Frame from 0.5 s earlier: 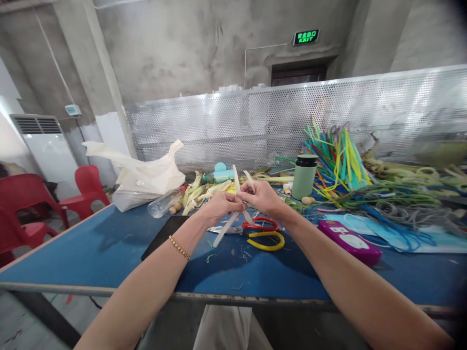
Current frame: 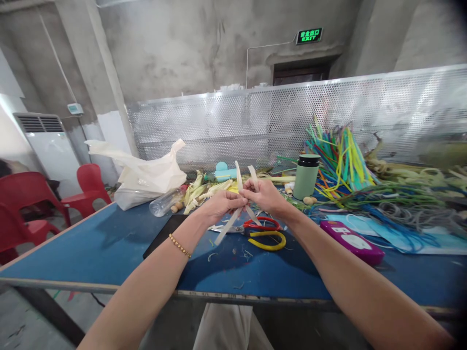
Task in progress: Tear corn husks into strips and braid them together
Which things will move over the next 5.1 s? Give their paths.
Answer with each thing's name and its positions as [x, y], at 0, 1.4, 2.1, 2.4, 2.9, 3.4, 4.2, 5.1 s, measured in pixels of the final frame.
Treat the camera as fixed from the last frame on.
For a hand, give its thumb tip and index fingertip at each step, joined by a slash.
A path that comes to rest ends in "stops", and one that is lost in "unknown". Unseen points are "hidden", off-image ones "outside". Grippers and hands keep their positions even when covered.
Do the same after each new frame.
pale corn husk strip braid: [241, 198] [240, 199] [240, 197] [239, 197] [235, 190] stops
left hand: [249, 201]/[245, 209] [246, 200]/[244, 208] [245, 200]/[243, 198] [244, 199]/[242, 199] [238, 187]/[235, 192] [239, 191]/[237, 191] [242, 191]/[239, 193] [238, 188]/[234, 192]
right hand: [241, 192]/[243, 196] [240, 189]/[241, 196] [242, 190]/[247, 199] [242, 190]/[248, 199] [258, 174]/[259, 180] [235, 192]/[237, 200] [236, 190]/[240, 194] [237, 188]/[238, 195]

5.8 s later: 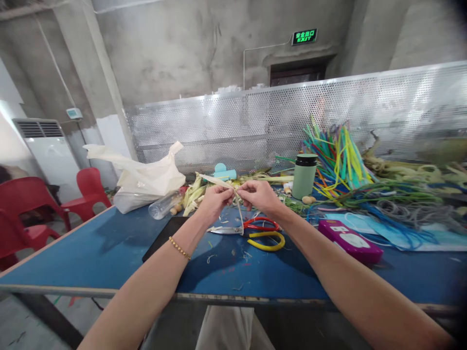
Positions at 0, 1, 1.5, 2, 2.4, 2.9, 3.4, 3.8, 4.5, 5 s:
left hand: [238, 191]/[235, 195] [238, 190]/[236, 192] [241, 193]/[239, 197] [241, 190]/[235, 196] [243, 192]/[235, 200] [241, 197]/[240, 197] [246, 198]/[242, 202] [248, 206]/[242, 206] [241, 194]/[239, 195] [243, 198]/[240, 201]
right hand: [237, 192]/[238, 195] [237, 190]/[238, 193] [238, 190]/[235, 191] [241, 190]/[239, 192] [242, 190]/[241, 194] [244, 184]/[241, 186] [240, 193]/[240, 196] [238, 198]/[238, 202] [243, 191]/[239, 195] [244, 194]/[241, 197]

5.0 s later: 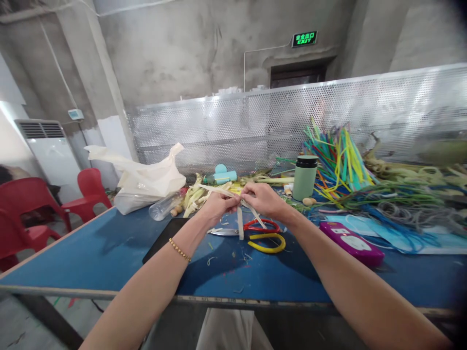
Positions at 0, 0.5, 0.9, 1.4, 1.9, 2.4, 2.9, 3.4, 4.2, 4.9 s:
right hand: [244, 196]/[241, 199] [243, 192]/[241, 195] [244, 190]/[241, 195] [241, 194]/[242, 198] [245, 194]/[244, 199] [246, 197]/[243, 200] [251, 191]/[248, 193] [281, 178]/[279, 180] [241, 188]/[246, 195] [242, 192]/[242, 193]

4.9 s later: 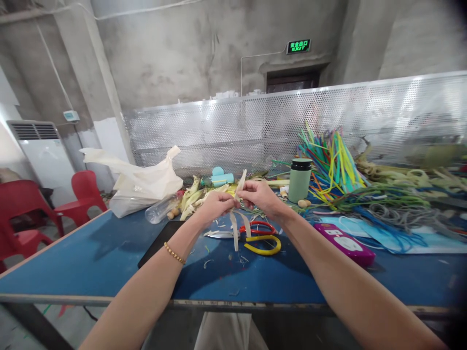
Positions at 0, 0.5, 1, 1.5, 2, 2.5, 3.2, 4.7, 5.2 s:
pale corn husk strip braid: [236, 200] [237, 201] [238, 202] [234, 199] [239, 201] [229, 195] [231, 199] [233, 198] [235, 200]
left hand: [237, 202]/[239, 209] [239, 204]/[239, 210] [241, 202]/[237, 208] [237, 198]/[233, 206] [242, 203]/[238, 206] [232, 192]/[229, 195] [236, 198]/[232, 203] [236, 201]/[234, 204] [238, 202]/[235, 207]
right hand: [238, 195]/[239, 196] [238, 187]/[241, 195] [238, 185]/[243, 196] [237, 193]/[240, 199] [238, 191]/[239, 194] [238, 190]/[241, 200] [235, 198]/[235, 202] stops

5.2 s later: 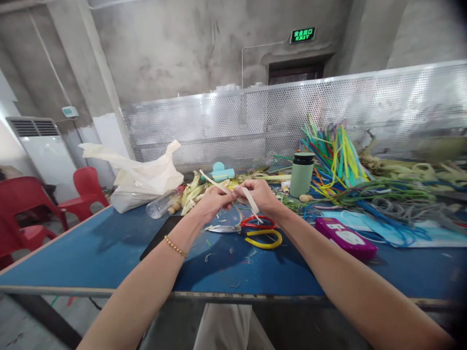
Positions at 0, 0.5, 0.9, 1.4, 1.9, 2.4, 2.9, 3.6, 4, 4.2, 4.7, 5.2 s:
left hand: [239, 196]/[236, 202] [239, 199]/[237, 202] [239, 198]/[236, 201] [232, 192]/[230, 191] [235, 191]/[233, 192] [233, 190]/[230, 189] [235, 190]/[233, 193] [245, 202]/[241, 207] [241, 198]/[235, 206] [236, 200]/[235, 204] [230, 193]/[227, 195] [231, 188]/[228, 189]
right hand: [233, 190]/[238, 196] [232, 190]/[240, 197] [236, 184]/[241, 196] [232, 191]/[233, 199] [229, 192]/[232, 196] [232, 193]/[231, 197] [233, 192]/[234, 199] [236, 186]/[236, 188] [233, 189]/[235, 193] [230, 189]/[232, 192] [229, 192]/[227, 194] [233, 190]/[228, 192]

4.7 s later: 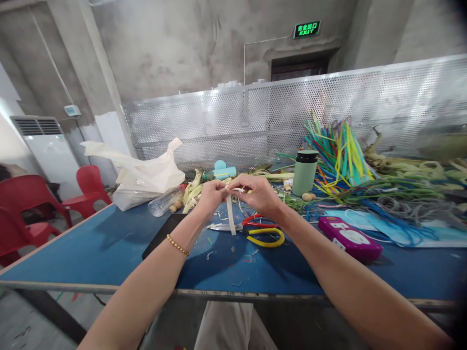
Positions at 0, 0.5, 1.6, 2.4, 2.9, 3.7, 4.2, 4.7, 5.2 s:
pale corn husk strip braid: [228, 192] [229, 189] [235, 192] [237, 200] [238, 195] [226, 186] [227, 186] [237, 183] [238, 185]
left hand: [232, 191]/[229, 193] [233, 186]/[230, 187] [238, 191]/[235, 191] [240, 200]/[238, 201] [240, 193]/[239, 191] [226, 182]/[222, 180] [228, 183]/[226, 182] [239, 188]/[237, 185] [240, 190]/[238, 187]
right hand: [231, 190]/[229, 192] [235, 188]/[230, 190] [239, 188]/[236, 188] [244, 186]/[242, 189] [246, 186]/[248, 180] [235, 191]/[226, 189] [230, 191]/[227, 192] [242, 181]/[242, 184] [241, 186]/[242, 188]

